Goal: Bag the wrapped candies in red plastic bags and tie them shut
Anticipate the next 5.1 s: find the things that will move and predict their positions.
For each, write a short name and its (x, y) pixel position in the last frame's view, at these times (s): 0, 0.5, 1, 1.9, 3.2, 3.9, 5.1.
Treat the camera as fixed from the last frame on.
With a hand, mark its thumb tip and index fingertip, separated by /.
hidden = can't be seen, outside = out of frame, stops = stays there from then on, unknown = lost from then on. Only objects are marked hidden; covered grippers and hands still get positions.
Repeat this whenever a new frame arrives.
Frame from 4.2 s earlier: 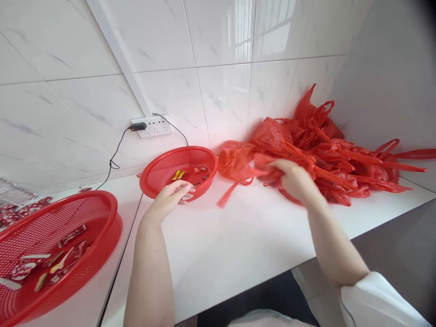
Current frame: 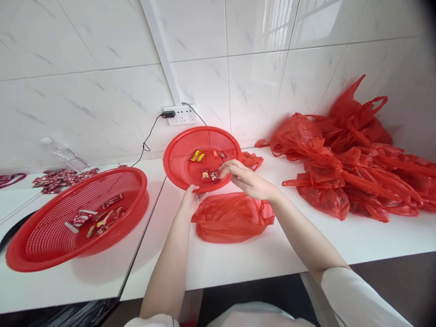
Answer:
red plastic colander basket: (202, 159) (210, 143) (214, 139) (215, 137) (225, 141) hidden (208, 145)
yellow and red candy packets: (198, 156) (215, 168) (214, 169) (215, 169) (246, 153) (219, 217) (219, 217)
dark red wrapped candy: hidden hidden hidden hidden (240, 187) (233, 183) (248, 234)
small dark wrapped candies: hidden (228, 173) (228, 182) (235, 218) stops
left hand: (199, 186)/(202, 182) (210, 191)/(213, 185) (212, 194)/(212, 184) (214, 194)/(214, 186) (216, 196)/(215, 187) unknown
right hand: (235, 178)/(220, 180) (231, 176)/(230, 160) (228, 185)/(225, 182) (229, 181)/(223, 173) (247, 151)/(245, 166) (237, 196)/(239, 194) (233, 188)/(232, 190)

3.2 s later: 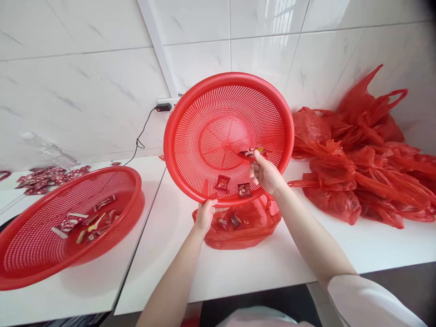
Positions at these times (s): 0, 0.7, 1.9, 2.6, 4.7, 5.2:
red plastic colander basket: (229, 139) hidden (210, 144) (215, 122) (56, 275) (47, 261)
yellow and red candy packets: (252, 153) (221, 223) stops
red square wrapped candy: (222, 183) hidden hidden (248, 213) stops
dark red wrapped candy: (244, 189) (237, 186) (254, 244) stops
right hand: (253, 151)/(250, 167) (242, 201)/(244, 199) (238, 193)/(236, 194) (266, 150)/(262, 154) (140, 240)/(133, 249) (195, 275)/(184, 272)

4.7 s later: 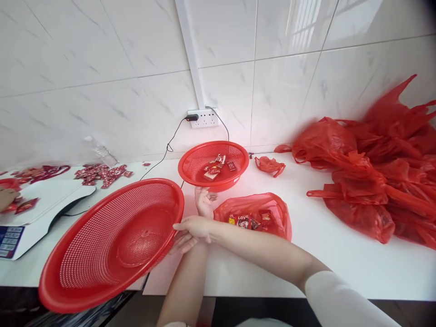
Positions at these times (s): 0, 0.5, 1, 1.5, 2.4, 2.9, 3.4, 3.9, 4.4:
red plastic bag: (255, 215) (255, 215) (255, 231) (264, 229) (283, 219) (293, 219) (271, 196) (269, 191) (270, 200)
red plastic colander basket: (114, 243) (110, 230) stops
left hand: (205, 190)/(211, 183) (215, 194)/(211, 197) (222, 222)/(213, 221) (222, 216)/(215, 226) (211, 184)/(209, 159) (275, 200)/(274, 189) (249, 168)/(260, 177) (239, 166)/(252, 164) (253, 186)/(255, 196)
right hand: (171, 227)/(165, 234) (219, 262)/(208, 260) (281, 220)/(284, 219) (296, 217)/(294, 205) (314, 158)/(301, 150) (257, 181)/(252, 186) (272, 171)/(268, 168) (288, 190)/(286, 189) (262, 191)/(250, 170)

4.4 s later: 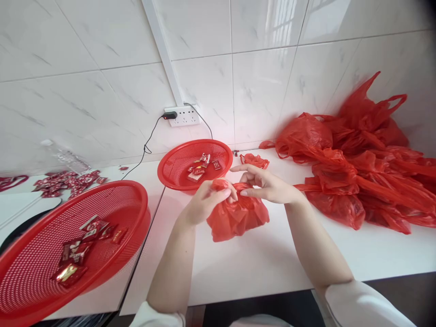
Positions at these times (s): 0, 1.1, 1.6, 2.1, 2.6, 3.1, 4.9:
red plastic bag: (237, 213) (255, 194) (243, 204) (278, 176) (382, 165) (391, 169) (391, 169)
red plastic bag: (255, 161) (255, 161) (255, 161) (255, 161) (255, 161) (254, 161) (243, 229)
left hand: (231, 190)/(234, 200) (211, 176)/(207, 196) (225, 193)/(225, 195) (223, 190)/(222, 190) (228, 198)/(227, 197) (229, 200)/(229, 200) (244, 236)/(250, 239)
right hand: (241, 194)/(229, 172) (283, 159)/(305, 169) (248, 183)/(251, 177) (298, 168)/(287, 164) (378, 163)/(388, 161) (255, 175)/(252, 175) (264, 205)/(259, 209)

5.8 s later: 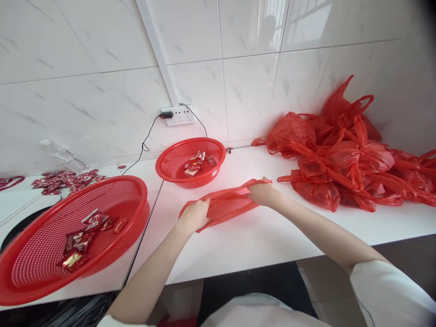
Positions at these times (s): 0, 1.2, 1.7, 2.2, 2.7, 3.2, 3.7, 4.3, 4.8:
red plastic colander basket: (191, 162) (191, 162) (191, 162) (194, 159) (203, 145) (211, 145) (203, 147) (196, 147) (206, 144)
red and white wrapped candy: hidden hidden hidden hidden (221, 171) (227, 171) (232, 158) (224, 185) (226, 194)
pink candy box: (191, 171) (191, 171) (191, 171) (193, 166) (209, 169) (216, 170) (212, 170) (207, 169) (213, 168)
left hand: (207, 216)/(210, 203) (216, 216)/(219, 200) (222, 202)/(218, 195) (195, 187)/(196, 183) (206, 192)/(209, 185) (211, 193)/(213, 186) (207, 191)/(209, 187) (203, 190)/(206, 185) (209, 192)/(211, 184)
right hand: (250, 195)/(254, 200) (248, 208)/(237, 200) (234, 209)/(227, 191) (231, 169)/(229, 159) (227, 169)/(223, 164) (230, 177)/(222, 169) (230, 160)/(229, 159) (228, 191)/(222, 186) (214, 190)/(211, 177)

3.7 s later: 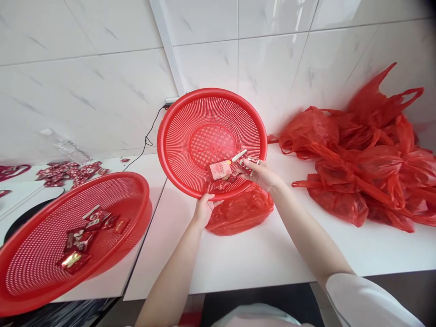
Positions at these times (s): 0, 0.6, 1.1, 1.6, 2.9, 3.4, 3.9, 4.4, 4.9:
red plastic colander basket: (212, 144) (204, 144) (216, 141) (207, 144) (210, 144) (216, 140) (223, 151) (218, 148) (212, 141)
red and white wrapped candy: (247, 161) (236, 191) (238, 202) (238, 202) (238, 202) (238, 202) hidden hidden hidden
pink candy box: (220, 170) (214, 169) (222, 168) (217, 169) (220, 171) (222, 169) (220, 186) (219, 183) (217, 179)
right hand: (243, 161)/(242, 160) (239, 198)/(232, 191) (222, 195)/(220, 179) (239, 162)/(236, 167) (231, 183)/(229, 186) (232, 181)/(231, 170) (230, 186)/(233, 190) (234, 174)/(247, 183) (230, 180)/(229, 183)

